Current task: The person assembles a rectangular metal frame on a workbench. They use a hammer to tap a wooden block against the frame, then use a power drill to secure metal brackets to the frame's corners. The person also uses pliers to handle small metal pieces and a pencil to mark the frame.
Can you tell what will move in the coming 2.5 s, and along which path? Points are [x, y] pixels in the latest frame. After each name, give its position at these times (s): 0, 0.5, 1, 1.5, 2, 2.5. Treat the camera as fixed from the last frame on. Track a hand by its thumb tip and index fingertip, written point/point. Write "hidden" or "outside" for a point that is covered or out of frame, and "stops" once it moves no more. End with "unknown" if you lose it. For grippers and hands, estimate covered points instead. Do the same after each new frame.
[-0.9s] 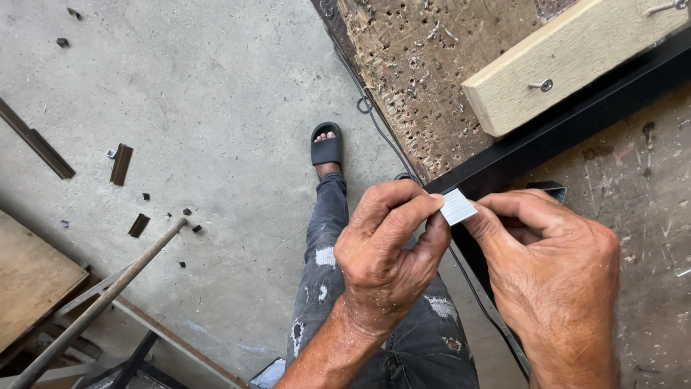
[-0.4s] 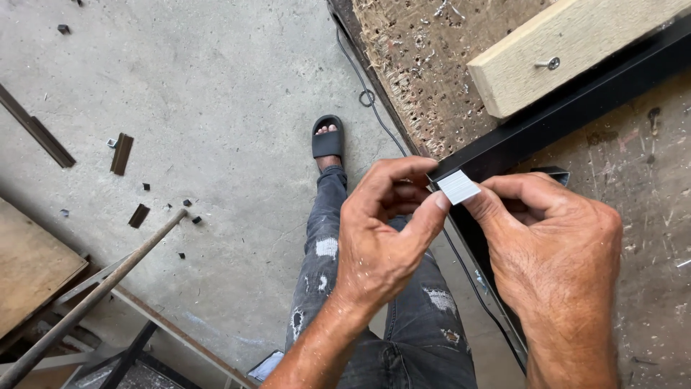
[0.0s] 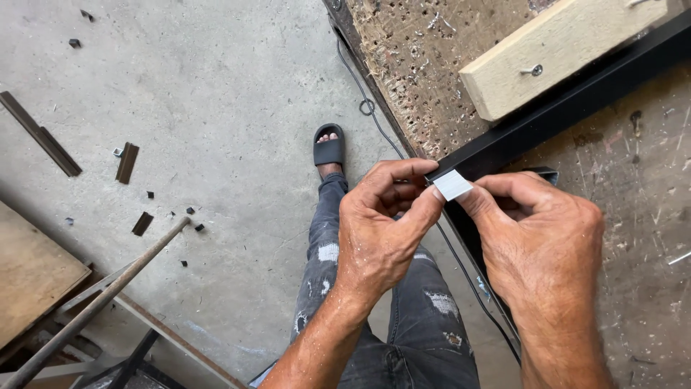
left hand: [439, 189]/[434, 168] [439, 190]/[438, 171] [442, 190]/[438, 169] [447, 190]/[439, 172] [449, 203]/[429, 181] [450, 197]/[437, 187]
right hand: [460, 184]/[470, 187] [521, 225]/[533, 215] [531, 237]/[551, 220] [466, 186]/[490, 206] stops

